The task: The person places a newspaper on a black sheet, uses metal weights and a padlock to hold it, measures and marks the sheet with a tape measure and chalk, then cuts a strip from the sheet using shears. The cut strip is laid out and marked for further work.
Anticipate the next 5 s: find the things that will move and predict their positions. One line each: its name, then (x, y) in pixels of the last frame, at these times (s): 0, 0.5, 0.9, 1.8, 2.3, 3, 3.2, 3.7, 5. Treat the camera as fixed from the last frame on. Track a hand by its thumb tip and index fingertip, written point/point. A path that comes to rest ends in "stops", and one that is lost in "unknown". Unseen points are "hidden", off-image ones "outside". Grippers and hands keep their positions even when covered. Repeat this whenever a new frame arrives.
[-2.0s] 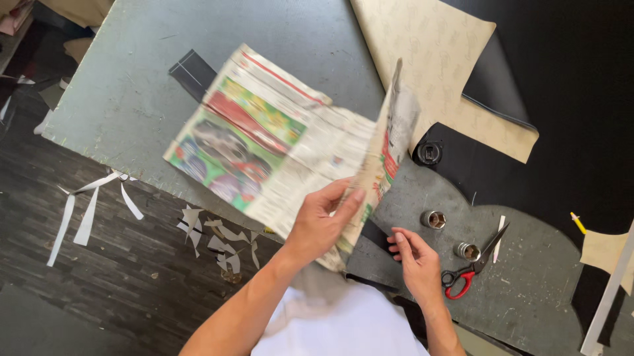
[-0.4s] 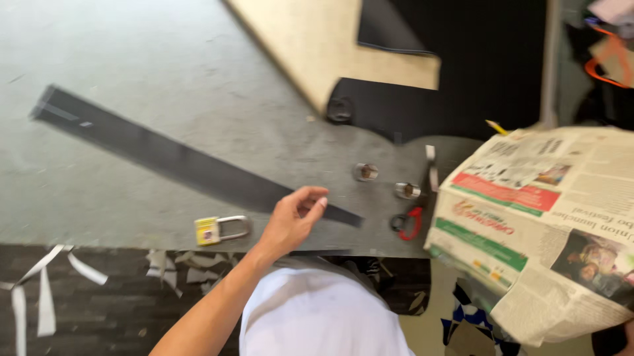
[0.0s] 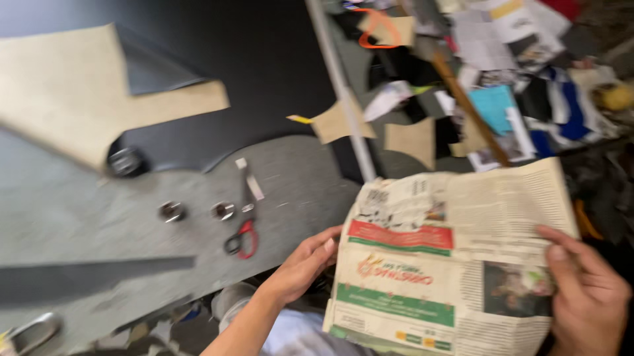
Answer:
newspaper: (451, 262) (495, 198) (507, 112) hidden hidden hidden hidden hidden (421, 4)
long tapered black strip: (59, 280) (59, 280) (59, 280) (59, 280) (59, 280) (59, 280) (35, 274) (94, 274) (9, 193)
left hand: (336, 241)/(353, 225) (382, 199)/(372, 161) (386, 156)/(379, 127) (348, 210)/(336, 202) (262, 241)/(255, 230) (107, 326)/(99, 318) (143, 267)/(91, 270) (173, 262)/(159, 257) (48, 201)/(14, 177)
right hand: (550, 244)/(542, 234) (509, 234)/(511, 211) (543, 147)/(542, 135) (481, 67)/(482, 65) (447, 95)/(449, 90) (276, 185)/(270, 182) (261, 199)/(255, 196) (295, 201)/(289, 197) (224, 259)/(222, 250)

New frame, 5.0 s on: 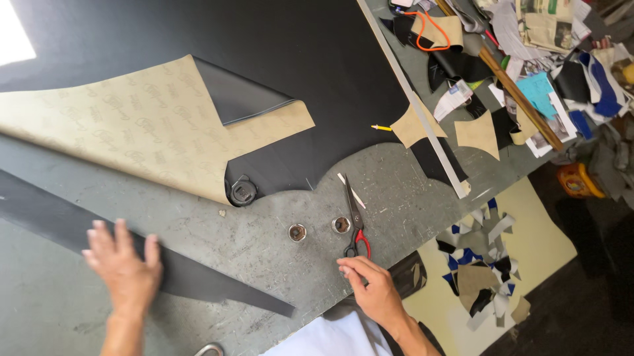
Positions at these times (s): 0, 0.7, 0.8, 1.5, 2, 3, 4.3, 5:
long tapered black strip: (89, 235) (123, 252) (121, 250) (127, 257) (127, 257) (146, 264) stops
yellow padlock: (208, 350) (208, 350) (208, 350) (208, 350) outside (292, 269) (303, 256) (306, 260)
left hand: (154, 239)/(119, 221) (227, 260)/(190, 245) (227, 258)/(190, 244) (160, 317)/(137, 309) outside/(183, 347) (206, 307)/(195, 294) (221, 300)/(204, 290) (223, 301)/(205, 291)
right hand: (347, 269)/(341, 262) (331, 246)/(322, 241) (328, 251)/(320, 246) (324, 245)/(315, 240) (315, 252)/(307, 248) (331, 252)/(323, 247) (304, 270)/(297, 243) (290, 300)/(293, 293)

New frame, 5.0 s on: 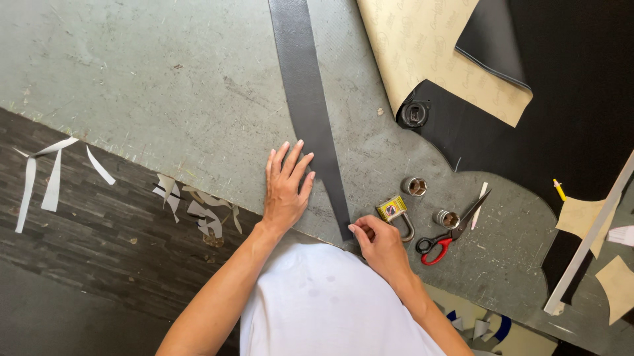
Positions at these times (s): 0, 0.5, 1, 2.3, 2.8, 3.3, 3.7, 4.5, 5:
long tapered black strip: (305, 94) (306, 100) (305, 93) (306, 95) (308, 101) (309, 102) (307, 100) (336, 140) (334, 158)
left hand: (312, 175)/(310, 155) (315, 181)/(312, 158) (294, 85)/(290, 62) (287, 72)/(282, 48) (286, 73)/(281, 47) (286, 73)/(280, 46) (289, 71)/(280, 41) (319, 154)/(320, 127) (327, 218)/(334, 198)
right hand: (351, 228)/(355, 226) (345, 238)/(357, 235) (344, 240)/(353, 240) (351, 245)/(357, 245) (353, 249)/(355, 242) (351, 249)/(354, 246) (350, 252)/(353, 251) (412, 306)/(406, 303) (344, 158)/(345, 144)

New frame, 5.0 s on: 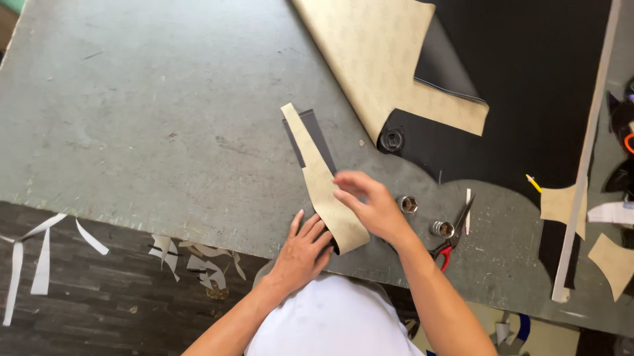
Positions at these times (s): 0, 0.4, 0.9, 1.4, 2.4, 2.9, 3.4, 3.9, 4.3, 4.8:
long tapered black strip: (327, 193) (295, 139) (313, 156) (309, 167) (275, 140) (274, 142) (273, 139) stops
white chalk pencil: (468, 212) (468, 212) (471, 217) (493, 209) (305, 236) (297, 241) (301, 233) (303, 224) (299, 223) (300, 215)
left hand: (330, 249)/(334, 229) (302, 167)/(298, 173) (322, 244)/(340, 243) (316, 192)/(306, 159) (291, 250)/(284, 195) (290, 249)/(284, 192) stops
right hand: (336, 191)/(335, 178) (475, 215)/(475, 211) (462, 236)/(467, 219) (493, 219)/(498, 218) (306, 238)/(295, 231) (300, 240)/(289, 234) (306, 233)/(295, 229) (306, 224)/(296, 220) (303, 219)/(292, 215) (303, 213)/(294, 207)

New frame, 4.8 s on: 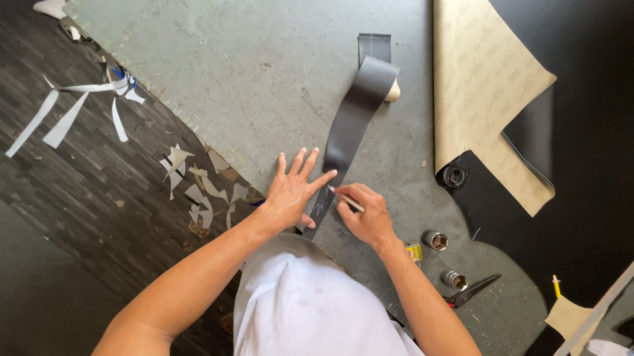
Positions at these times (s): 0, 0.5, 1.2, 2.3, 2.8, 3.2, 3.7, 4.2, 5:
long tapered black strip: (353, 119) (354, 118) (368, 180) (384, 348) hidden hidden hidden hidden hidden
white chalk pencil: (348, 200) (354, 195) (436, 268) outside outside outside outside outside outside
left hand: (308, 227)/(335, 170) (311, 227)/(336, 169) (363, 233)/(368, 232) unknown
right hand: (343, 199)/(337, 190) (347, 195)/(341, 186) (431, 254)/(429, 236) outside outside outside outside outside outside

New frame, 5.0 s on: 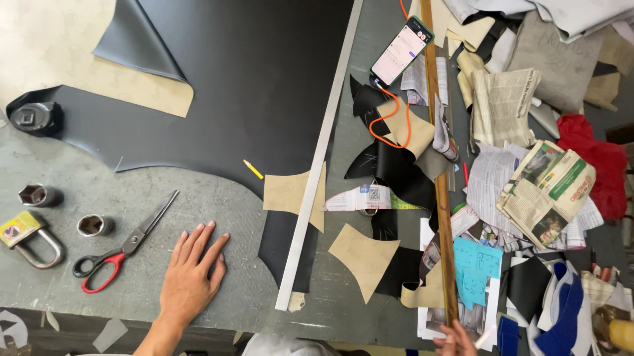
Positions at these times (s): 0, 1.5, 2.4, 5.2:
yellow padlock: (30, 238) (30, 238) (137, 273) hidden
white chalk pencil: (482, 339) (239, 282) (326, 239) (497, 249)
black tape measure: (35, 119) (31, 119) (127, 218) hidden
metal socket weight: (40, 196) (40, 196) (152, 236) hidden
metal socket weight: (95, 225) (95, 225) (154, 255) hidden
red and black handled shears: (127, 247) (127, 247) (173, 253) hidden
left hand: (221, 256)/(225, 233) (76, 139)/(80, 120) (178, 266)/(164, 211) unknown
right hand: (446, 330)/(455, 310) (217, 276)/(229, 258) (306, 237)/(315, 223) (469, 238)/(478, 230)

